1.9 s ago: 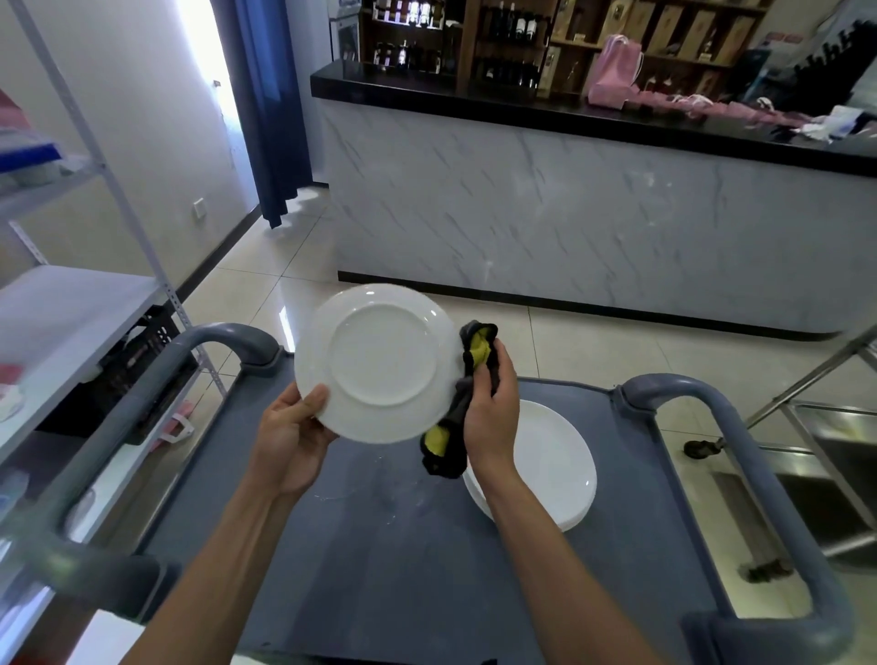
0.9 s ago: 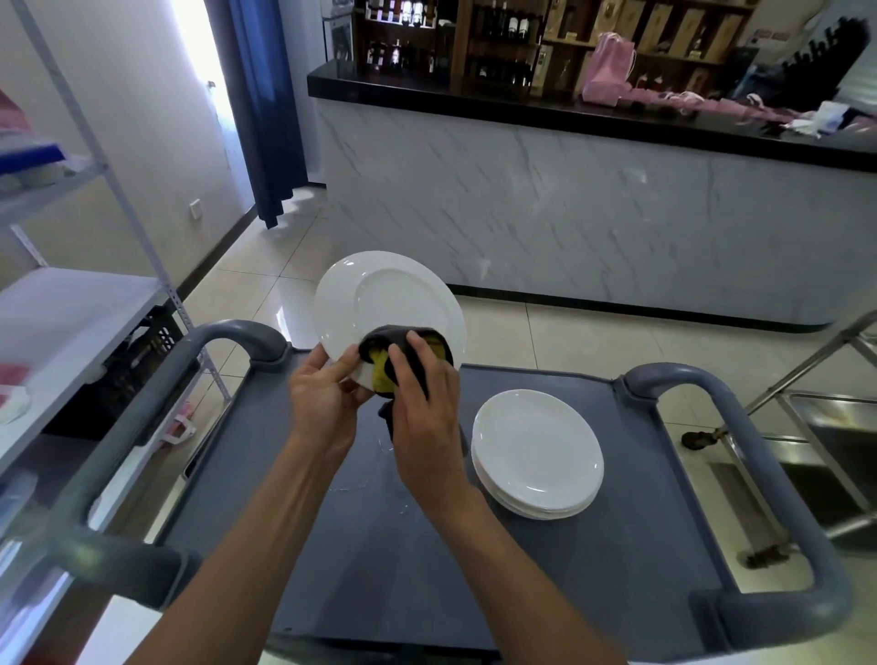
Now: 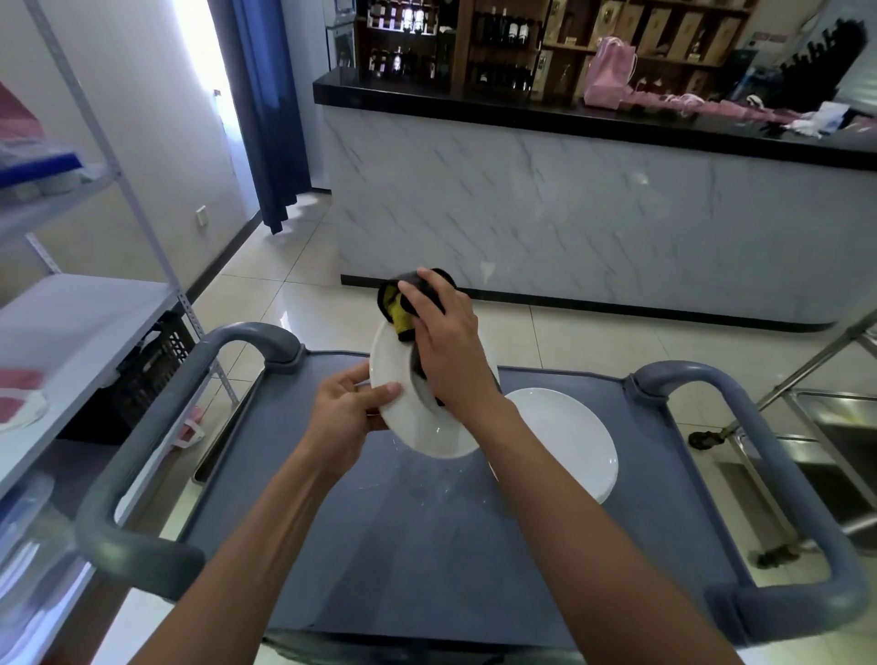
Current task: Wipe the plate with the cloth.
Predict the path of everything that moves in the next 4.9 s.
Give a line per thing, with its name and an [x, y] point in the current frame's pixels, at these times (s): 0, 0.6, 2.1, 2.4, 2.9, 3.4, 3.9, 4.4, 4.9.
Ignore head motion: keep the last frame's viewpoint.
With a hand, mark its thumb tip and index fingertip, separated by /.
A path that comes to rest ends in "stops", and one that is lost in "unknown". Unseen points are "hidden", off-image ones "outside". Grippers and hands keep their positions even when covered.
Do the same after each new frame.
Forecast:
black and yellow cloth: [408, 308] [479, 378] [667, 477] [654, 483] [639, 486] [577, 476] [428, 480] [379, 485] [385, 492]
white plate: [428, 384] [419, 375] [554, 425] [550, 440] [546, 445] [555, 443] stops
left hand: [398, 387]/[402, 364] [384, 387]/[389, 368] [544, 476]/[571, 464] [543, 506]/[565, 492] [550, 512]/[570, 498] [580, 513]/[570, 483] [424, 494]/[421, 478] [353, 453]/[356, 440] [365, 493]/[372, 457]
right hand: [423, 322]/[408, 286] [476, 361]/[492, 328] [676, 462]/[686, 423] [665, 469]/[671, 427] [649, 473]/[653, 430] [583, 458]/[587, 414] [434, 456]/[436, 426] [406, 466]/[407, 441] [406, 488]/[406, 449]

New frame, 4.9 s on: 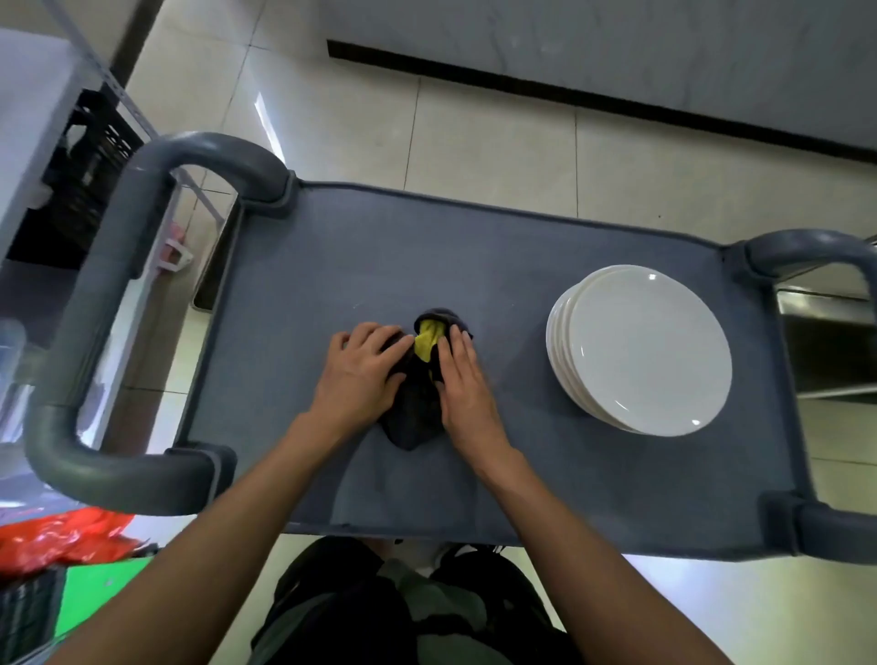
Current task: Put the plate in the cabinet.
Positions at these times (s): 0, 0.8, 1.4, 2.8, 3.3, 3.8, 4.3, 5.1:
black and yellow cloth: [418, 381] [433, 371] [433, 371] [433, 371] [433, 371] [433, 371] [433, 371] hidden
white plate: [650, 350] [650, 350] [648, 353] [658, 353] [679, 370] [748, 388] outside outside
stack of white plates: [643, 352] [643, 352] [638, 355] [647, 355] [667, 371] [730, 389] outside outside
left hand: [395, 385]/[403, 344] [566, 327]/[551, 289] [606, 334]/[585, 313] [616, 346]/[596, 282] [631, 363]/[615, 282] [694, 367]/[691, 278] outside outside
right hand: [445, 381]/[445, 335] [635, 353]/[639, 313] [688, 371]/[701, 357] [669, 362]/[737, 334] [685, 381]/[765, 356] [755, 400]/[876, 400] outside outside

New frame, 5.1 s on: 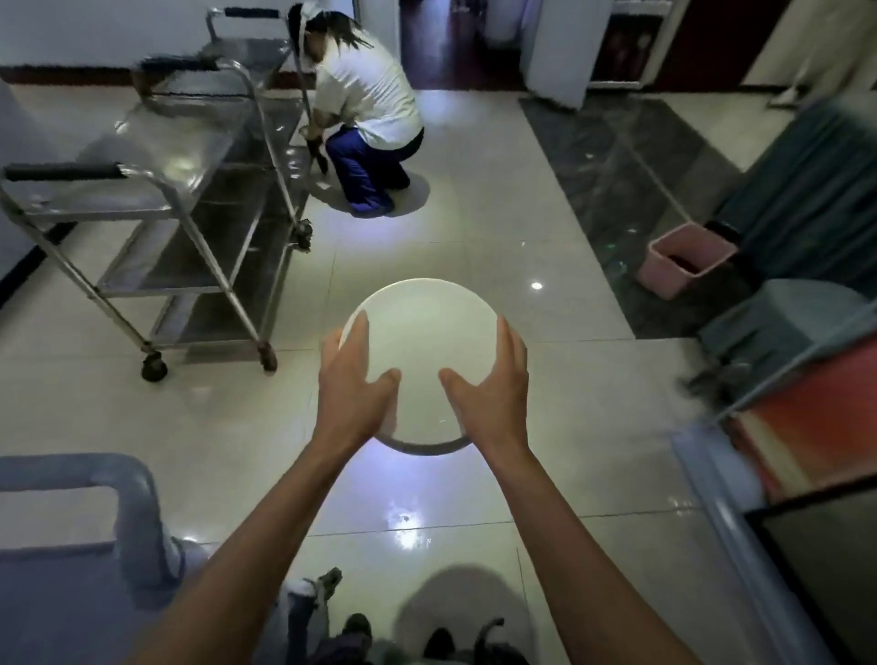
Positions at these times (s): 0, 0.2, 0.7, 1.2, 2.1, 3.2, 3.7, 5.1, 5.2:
white plate: [423, 362] [489, 343] [602, 320] [775, 392] outside outside hidden hidden hidden
stack of white plates: [423, 366] [488, 347] [600, 323] [771, 394] outside outside hidden hidden hidden
left hand: [393, 368]/[363, 309] [458, 344]/[441, 287] [580, 310]/[579, 260] [745, 375]/[766, 326] outside outside unknown
right hand: [448, 368]/[504, 316] [508, 351]/[569, 314] [614, 332]/[693, 325] [785, 410]/outside outside unknown

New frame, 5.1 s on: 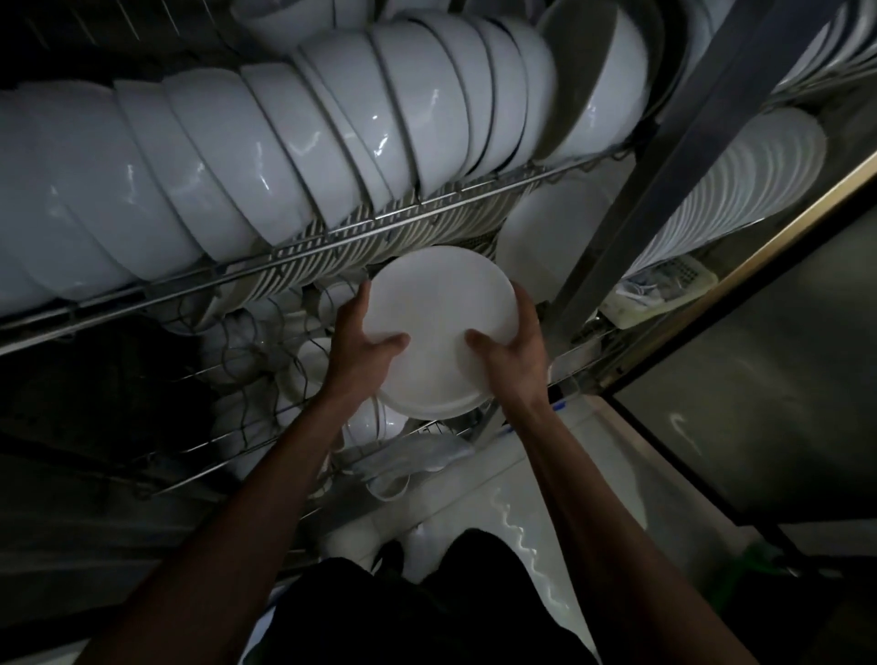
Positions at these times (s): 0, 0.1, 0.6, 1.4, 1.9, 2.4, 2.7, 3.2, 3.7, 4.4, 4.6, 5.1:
white plate: [437, 329] [437, 326] [442, 302] [446, 265] [467, 260] [469, 263] [465, 266] [454, 272] [448, 276] stops
stack of white plates: [437, 333] [437, 331] [442, 308] [446, 268] [466, 262] [468, 264] [466, 267] [459, 271] [454, 273] stops
left hand: [403, 337]/[368, 280] [405, 334]/[374, 278] [411, 314]/[384, 278] [462, 321]/[446, 279] [478, 315]/[465, 270] [476, 318]/[464, 267] [480, 320]/[464, 275] [466, 327]/[453, 283] [455, 330]/[447, 294] [458, 349]/[463, 326] [460, 359]/[470, 335] [574, 411]/[591, 386]
right hand: [469, 330]/[511, 281] [469, 324]/[509, 275] [478, 302]/[508, 245] [489, 276]/[505, 217] [506, 271]/[521, 206] [506, 271]/[528, 214] [502, 274]/[534, 216] [490, 288]/[532, 228] [487, 286]/[524, 238] [499, 320]/[517, 276] [502, 332]/[513, 293] [630, 426]/[626, 402]

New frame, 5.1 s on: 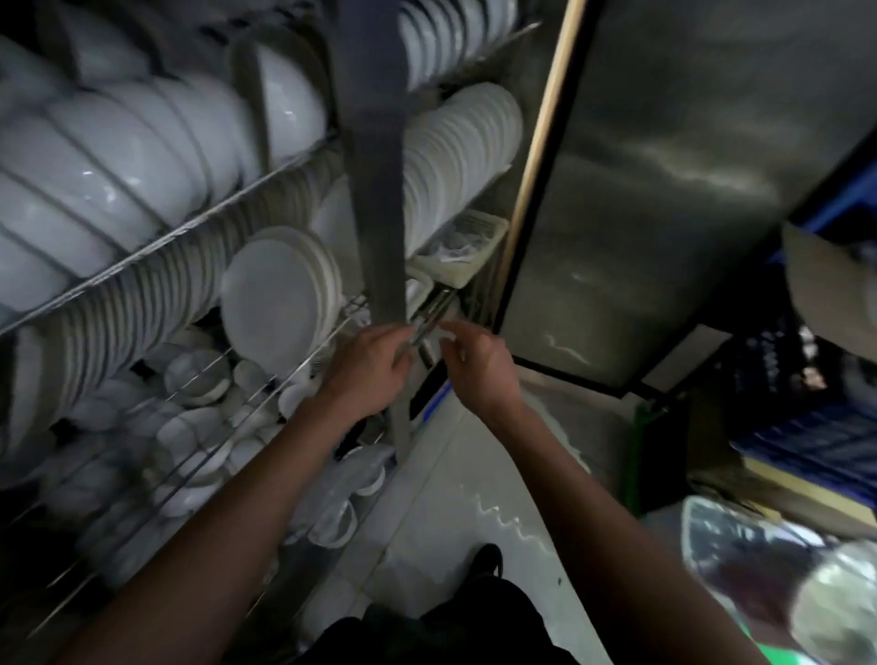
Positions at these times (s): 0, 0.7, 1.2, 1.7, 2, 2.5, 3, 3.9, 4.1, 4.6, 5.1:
left hand: [406, 351]/[414, 328] [743, 433]/[758, 412] outside unknown
right hand: [447, 341]/[440, 327] [803, 480]/[796, 457] outside unknown

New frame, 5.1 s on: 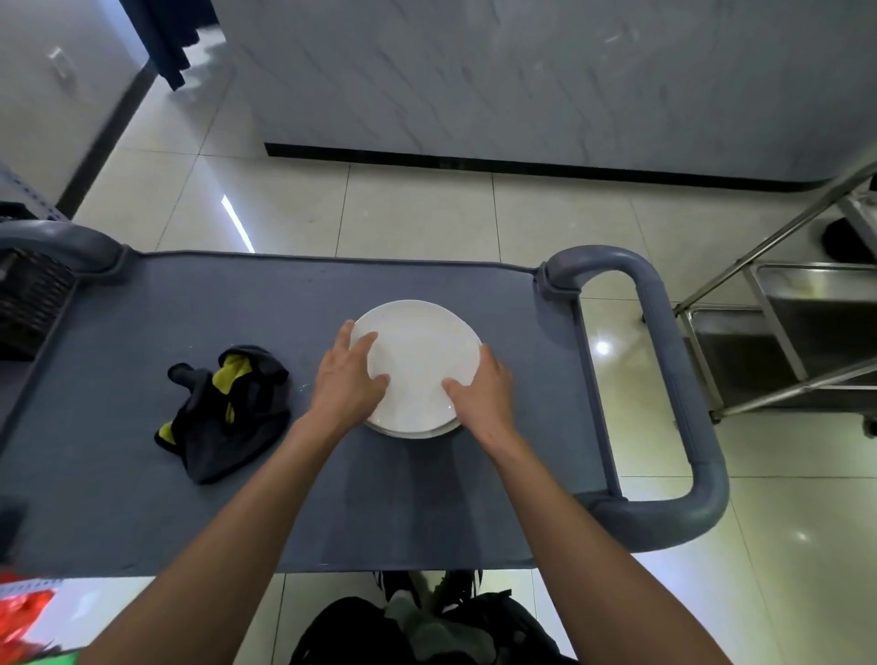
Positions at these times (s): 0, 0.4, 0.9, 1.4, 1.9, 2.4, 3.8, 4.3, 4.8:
stack of white plates: [414, 367] [415, 369] [415, 369] [418, 370] [419, 368] [437, 367] outside outside hidden
left hand: [383, 375]/[370, 333] [379, 375]/[378, 333] [378, 374]/[381, 332] [382, 373]/[378, 330] [382, 353]/[367, 313] [396, 358]/[367, 303] outside outside unknown
right hand: [447, 380]/[476, 355] [444, 381]/[467, 356] [443, 373]/[463, 353] [446, 371]/[468, 337] [459, 375]/[486, 338] [475, 374]/[510, 332] outside outside unknown

